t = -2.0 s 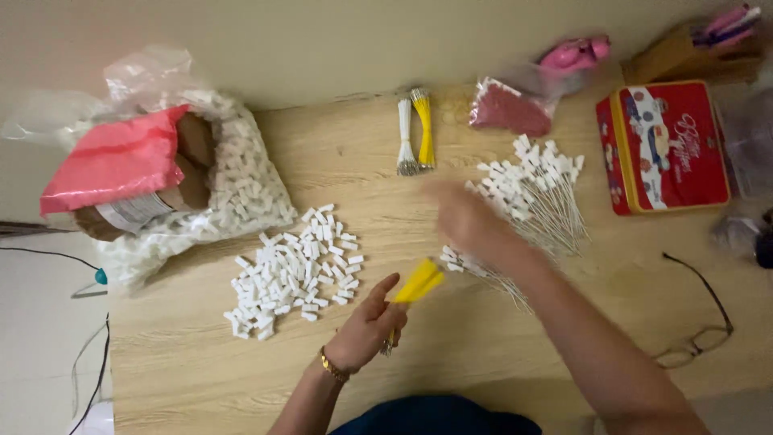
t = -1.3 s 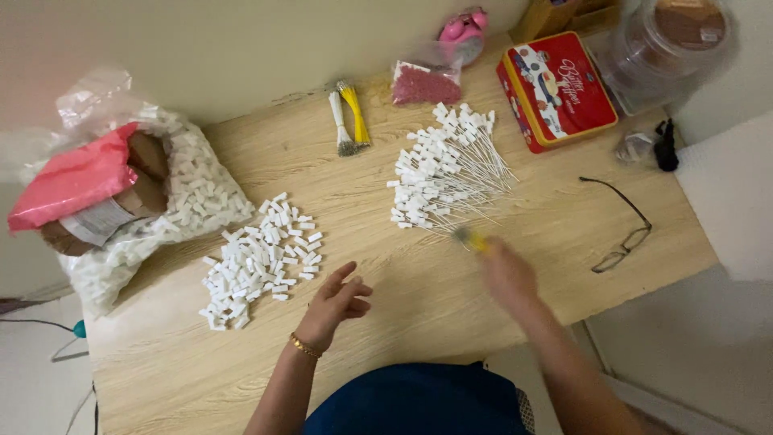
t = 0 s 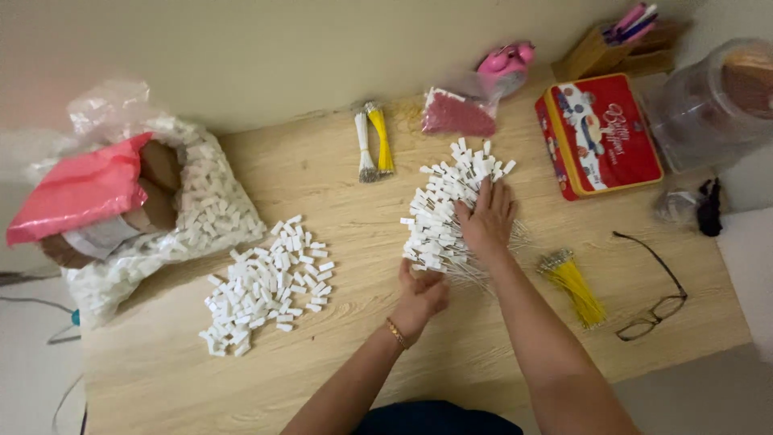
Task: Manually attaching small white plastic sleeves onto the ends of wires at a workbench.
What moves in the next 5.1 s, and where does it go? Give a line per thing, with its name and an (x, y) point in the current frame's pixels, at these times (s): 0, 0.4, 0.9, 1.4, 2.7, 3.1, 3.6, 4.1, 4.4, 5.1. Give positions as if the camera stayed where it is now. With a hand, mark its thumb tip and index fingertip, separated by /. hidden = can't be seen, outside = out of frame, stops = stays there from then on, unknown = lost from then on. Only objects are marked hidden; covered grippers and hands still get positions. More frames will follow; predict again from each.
large bundle of yellow wires: (574, 288) (574, 288) (574, 288) (571, 277) (563, 317) stops
pile of white wires with sleeves: (457, 211) (412, 241) (391, 255) (396, 247) stops
small bunch of yellow wires: hidden hidden hidden hidden (535, 282) (464, 317) (437, 317) (417, 338) stops
white sleeve with wire: hidden hidden hidden hidden hidden hidden (366, 304) (380, 330) (377, 329) (386, 334)
left hand: (447, 283)/(404, 262) (411, 319)/(372, 298) (382, 337)/(347, 314) (384, 329)/(349, 305) (374, 322)/(372, 312) (369, 300)/(366, 284) (369, 308)/(368, 299) (379, 335)/(379, 325) stops
right hand: (458, 200)/(487, 177) (413, 234)/(431, 205) (422, 248)/(425, 221) (555, 279)/(572, 262) (515, 286)/(523, 281) (448, 322)/(448, 320) (422, 325)/(422, 323) (400, 348)/(399, 351) (394, 348)/(403, 354) (401, 350)/(405, 340)

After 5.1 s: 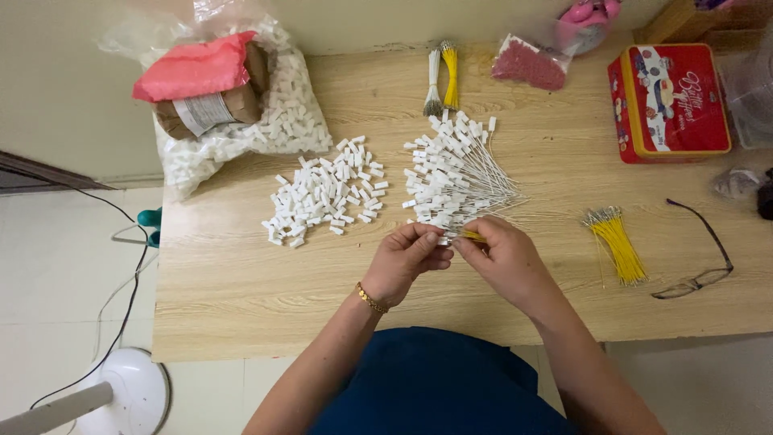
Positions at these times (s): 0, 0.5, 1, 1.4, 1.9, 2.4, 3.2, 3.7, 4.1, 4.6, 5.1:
small bunch of yellow wires: (475, 237) (481, 237) (480, 237) (476, 238) (465, 242) (450, 255) (491, 235) (490, 240) (493, 236) (480, 233) (484, 232)
white sleeve with wire: (442, 239) (440, 238) (440, 238) (440, 237) (441, 245) (434, 256) hidden hidden hidden hidden hidden
white sleeve with wire: hidden hidden hidden hidden hidden hidden hidden hidden (434, 236) (452, 238) (446, 232)
left hand: (432, 234)/(439, 233) (430, 231)/(438, 230) (429, 229)/(437, 230) (429, 229)/(437, 230) (432, 234)/(435, 240) (427, 250)/(429, 251) (420, 257)/(416, 250) (437, 246)/(431, 234) (438, 244)/(435, 233) (445, 237)/(447, 231) (436, 233)/(439, 223)
right hand: (458, 246)/(462, 241) (465, 248)/(471, 242) (468, 248)/(473, 246) (466, 246)/(469, 244) (459, 249)/(462, 245) (443, 264)/(447, 255) (486, 234)/(486, 229) (476, 248)/(476, 242) (474, 244)/(474, 237) (460, 243)/(460, 236) (463, 238)/(465, 239)

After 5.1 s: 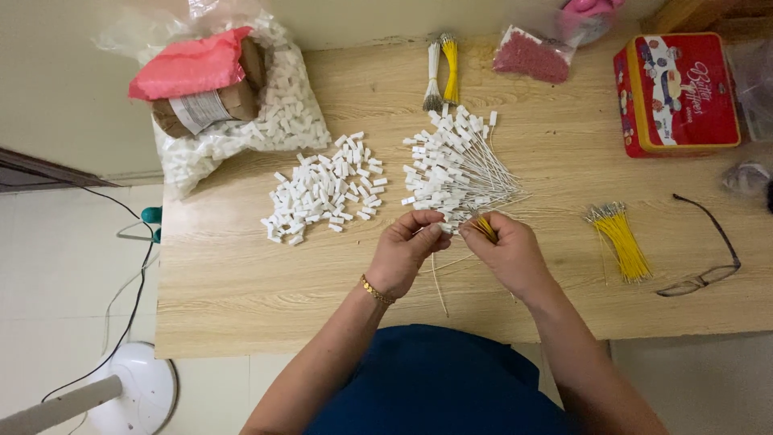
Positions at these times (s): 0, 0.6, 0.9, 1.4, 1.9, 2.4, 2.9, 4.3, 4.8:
small bunch of yellow wires: (484, 227) (478, 229) (473, 231) (468, 233) (456, 234) (450, 239) (499, 227) (480, 244) (483, 245)
white sleeve with wire: (446, 227) (448, 232) (444, 232) (444, 234) (436, 238) (434, 241) (416, 270) stops
left hand: (436, 228)/(439, 219) (440, 233)/(442, 223) (435, 234)/(437, 224) (435, 234)/(436, 225) (427, 238)/(430, 228) (428, 241)/(429, 233) (415, 273)/(417, 266) (435, 248)/(435, 235) (432, 241)/(438, 234)
right hand: (463, 234)/(465, 234) (455, 237)/(465, 234) (460, 238)/(464, 233) (457, 240)/(460, 236) (450, 244)/(451, 238) (446, 245)/(448, 241) (491, 230)/(486, 227) (465, 252)/(471, 250) (468, 249)/(470, 248)

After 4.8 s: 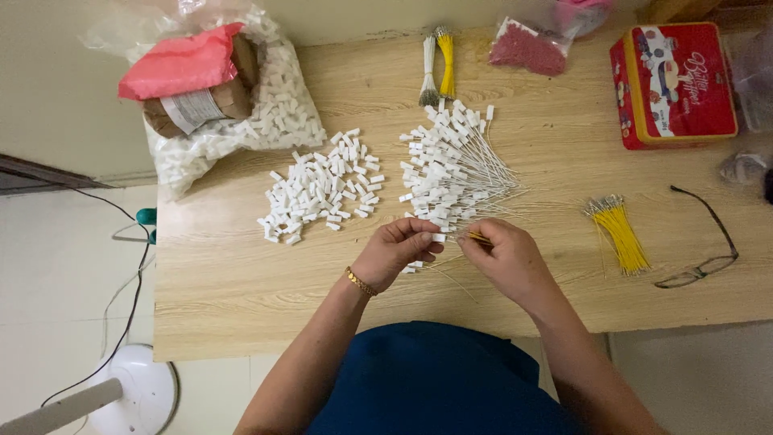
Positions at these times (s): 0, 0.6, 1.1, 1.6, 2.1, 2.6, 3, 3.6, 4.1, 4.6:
small bunch of yellow wires: (479, 239) (476, 240) (466, 237) (482, 242) (499, 227) (478, 217) (474, 218) (477, 216) (473, 216) (463, 222)
white sleeve with wire: (437, 238) (440, 239) (442, 240) (425, 252) (412, 252) stops
white sleeve with wire: hidden hidden hidden hidden (408, 202) (424, 208) (437, 219) (436, 215) (438, 223) (444, 227)
left hand: (428, 237)/(434, 229) (429, 236)/(435, 229) (431, 239)/(437, 232) (423, 261)/(424, 254) (409, 223)/(413, 216) (424, 215)/(423, 204) (435, 219)/(436, 216) (428, 211)/(435, 208) (429, 214)/(436, 215) (435, 220)/(439, 219)
right hand: (464, 244)/(466, 243) (458, 245)/(463, 244) (454, 246)/(459, 244) (477, 239)/(469, 244) (482, 232)/(485, 237) (460, 227)/(459, 224) (460, 226)/(456, 224) (461, 227)/(463, 224) (458, 229)/(461, 228) (456, 231)/(461, 233)

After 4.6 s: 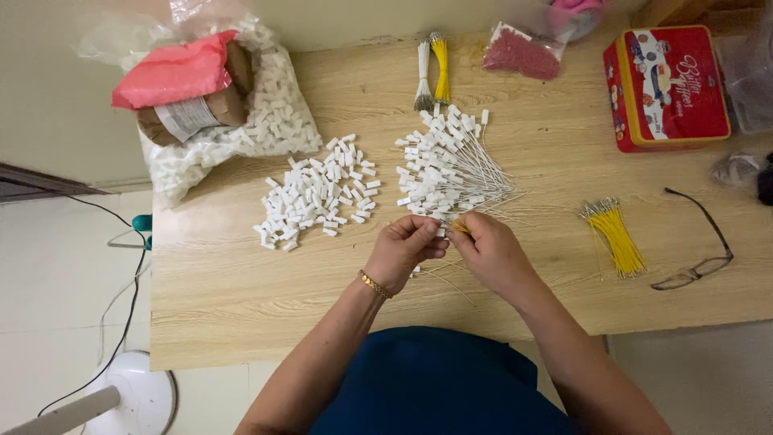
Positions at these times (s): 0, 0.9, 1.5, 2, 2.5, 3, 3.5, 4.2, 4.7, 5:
small bunch of yellow wires: (460, 227) (508, 232) (505, 238) (488, 220) (474, 219) (474, 219) (478, 218) (469, 222) (456, 251) (499, 231)
white sleeve with wire: (441, 232) hidden hidden (415, 263) (415, 263) hidden hidden hidden hidden hidden
white sleeve with wire: hidden hidden hidden (400, 204) (432, 222) (438, 219) (441, 220) (442, 225) (421, 259) hidden
left hand: (432, 225)/(436, 224) (448, 249)/(440, 242) (433, 245)/(437, 243) (406, 212)/(402, 202) (431, 223)/(432, 210) (424, 218)/(426, 207) (430, 220)/(432, 208) (432, 223)/(433, 213) (422, 261)/(420, 254) (430, 239)/(428, 226)
right hand: (453, 236)/(458, 238) (502, 235)/(501, 235) (491, 243)/(492, 241) (469, 228)/(472, 223) (453, 229)/(452, 221) (456, 229)/(451, 224) (457, 230)/(458, 226) (456, 230)/(460, 238) (455, 262)/(456, 266) (492, 238)/(496, 218)

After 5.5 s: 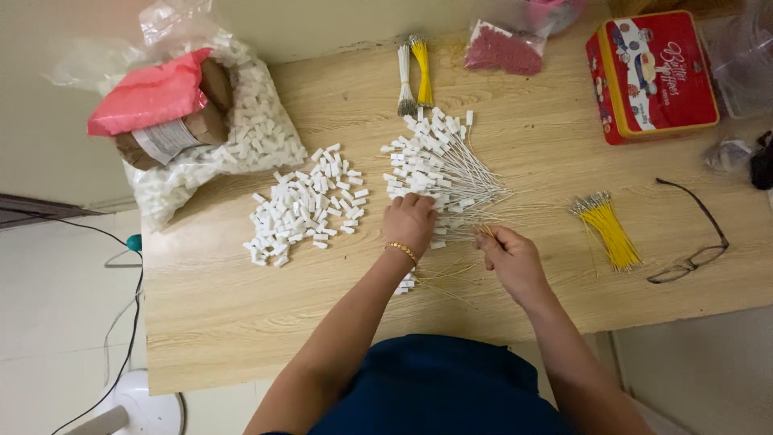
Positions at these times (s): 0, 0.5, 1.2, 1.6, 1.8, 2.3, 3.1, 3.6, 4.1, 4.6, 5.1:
small bunch of yellow wires: (488, 233) (490, 230) (494, 225) (495, 224) (497, 223) (471, 224) (459, 225) (477, 246) (507, 232) (501, 232) (486, 236)
white sleeve with wire: hidden hidden hidden hidden (443, 201) (429, 216) (431, 222) (410, 262) stops
left hand: (434, 213)/(430, 204) (430, 205)/(433, 194) (438, 202)/(435, 198) (446, 214)/(434, 205) (449, 211)/(440, 199) (426, 223)/(423, 208) (432, 226)/(429, 214) (419, 270)/(415, 260) (449, 229)/(451, 222) (407, 222)/(405, 212) (415, 221)/(409, 212)
right hand: (480, 236)/(475, 238) (475, 236)/(475, 232) (481, 227)/(479, 233) (482, 230)/(480, 231) (482, 230)/(481, 229) (458, 229)/(458, 228) (449, 233)/(450, 233) (464, 250)/(463, 248) (499, 238)/(499, 235) (491, 237)/(489, 235) (472, 241)/(473, 238)

